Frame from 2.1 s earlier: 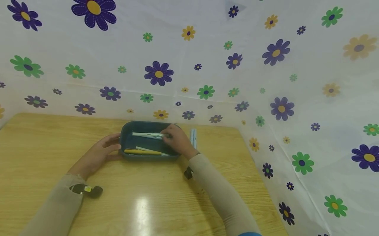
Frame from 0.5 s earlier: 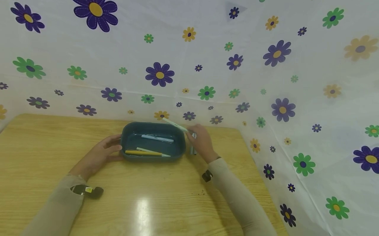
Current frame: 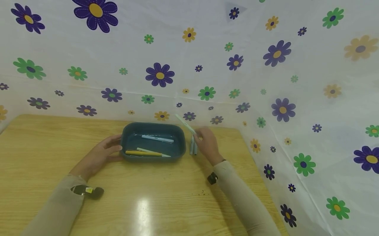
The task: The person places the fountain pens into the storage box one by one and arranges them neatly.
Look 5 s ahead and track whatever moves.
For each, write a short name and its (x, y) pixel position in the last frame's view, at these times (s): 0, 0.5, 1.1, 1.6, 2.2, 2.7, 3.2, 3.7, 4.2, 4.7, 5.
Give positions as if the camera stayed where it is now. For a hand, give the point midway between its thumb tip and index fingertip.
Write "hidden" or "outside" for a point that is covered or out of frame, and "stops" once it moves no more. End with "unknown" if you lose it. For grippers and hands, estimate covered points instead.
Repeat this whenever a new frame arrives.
pale green pen: (187, 125) (195, 129) (201, 134) (202, 136) (199, 139) stops
right hand: (196, 133) (202, 138) (206, 142) (207, 144) (204, 146) (203, 145) (205, 144) (211, 139) (209, 134) (201, 132) (197, 130)

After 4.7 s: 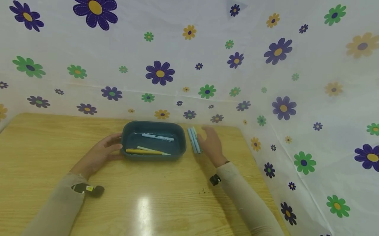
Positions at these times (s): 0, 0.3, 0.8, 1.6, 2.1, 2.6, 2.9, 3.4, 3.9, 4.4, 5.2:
right hand: (201, 130) (197, 129) (193, 129) (186, 132) (183, 134) (181, 133) (175, 136) (164, 148) (162, 150) (163, 149) (164, 146)

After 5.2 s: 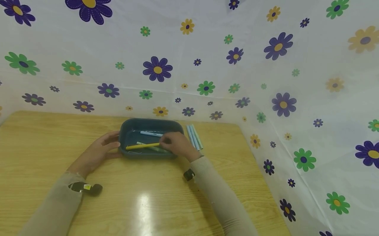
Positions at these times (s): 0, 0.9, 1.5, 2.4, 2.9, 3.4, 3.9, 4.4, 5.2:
yellow pen: (144, 146) (145, 145) (146, 140) (146, 139) (151, 136) (159, 132) (171, 130) (181, 131) (190, 129)
right hand: (162, 143) (163, 142) (165, 139) (166, 138) (171, 136) (179, 133) (188, 131) (197, 133) (205, 133)

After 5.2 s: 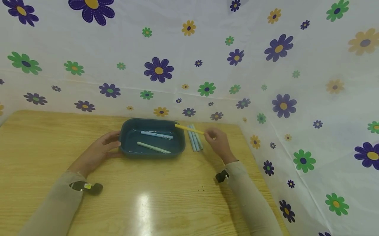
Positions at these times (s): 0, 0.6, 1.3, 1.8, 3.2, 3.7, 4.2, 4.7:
yellow pen: (191, 129) (198, 126) (204, 128) (204, 131) (199, 137) stops
right hand: (206, 133) (211, 131) (214, 134) (214, 138) (208, 148) (204, 150) (205, 148) (209, 137)

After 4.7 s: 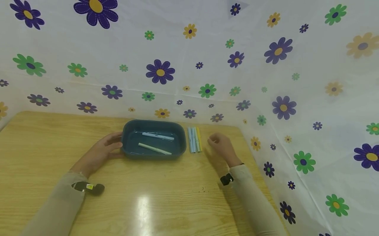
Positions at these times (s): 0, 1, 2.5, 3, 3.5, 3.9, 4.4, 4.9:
right hand: (210, 139) (204, 133) (190, 138) (186, 140) (180, 141) (173, 142) (168, 144) (166, 147)

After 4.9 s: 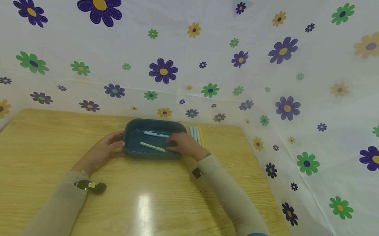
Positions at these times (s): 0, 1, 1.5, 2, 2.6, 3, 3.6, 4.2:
pale green pen: (156, 148) (155, 149) (153, 143) (156, 137) (163, 136) (168, 135) (173, 134) (180, 131)
right hand: (168, 147) (169, 147) (168, 141) (171, 137) (178, 137) (183, 137) (187, 135) (193, 134)

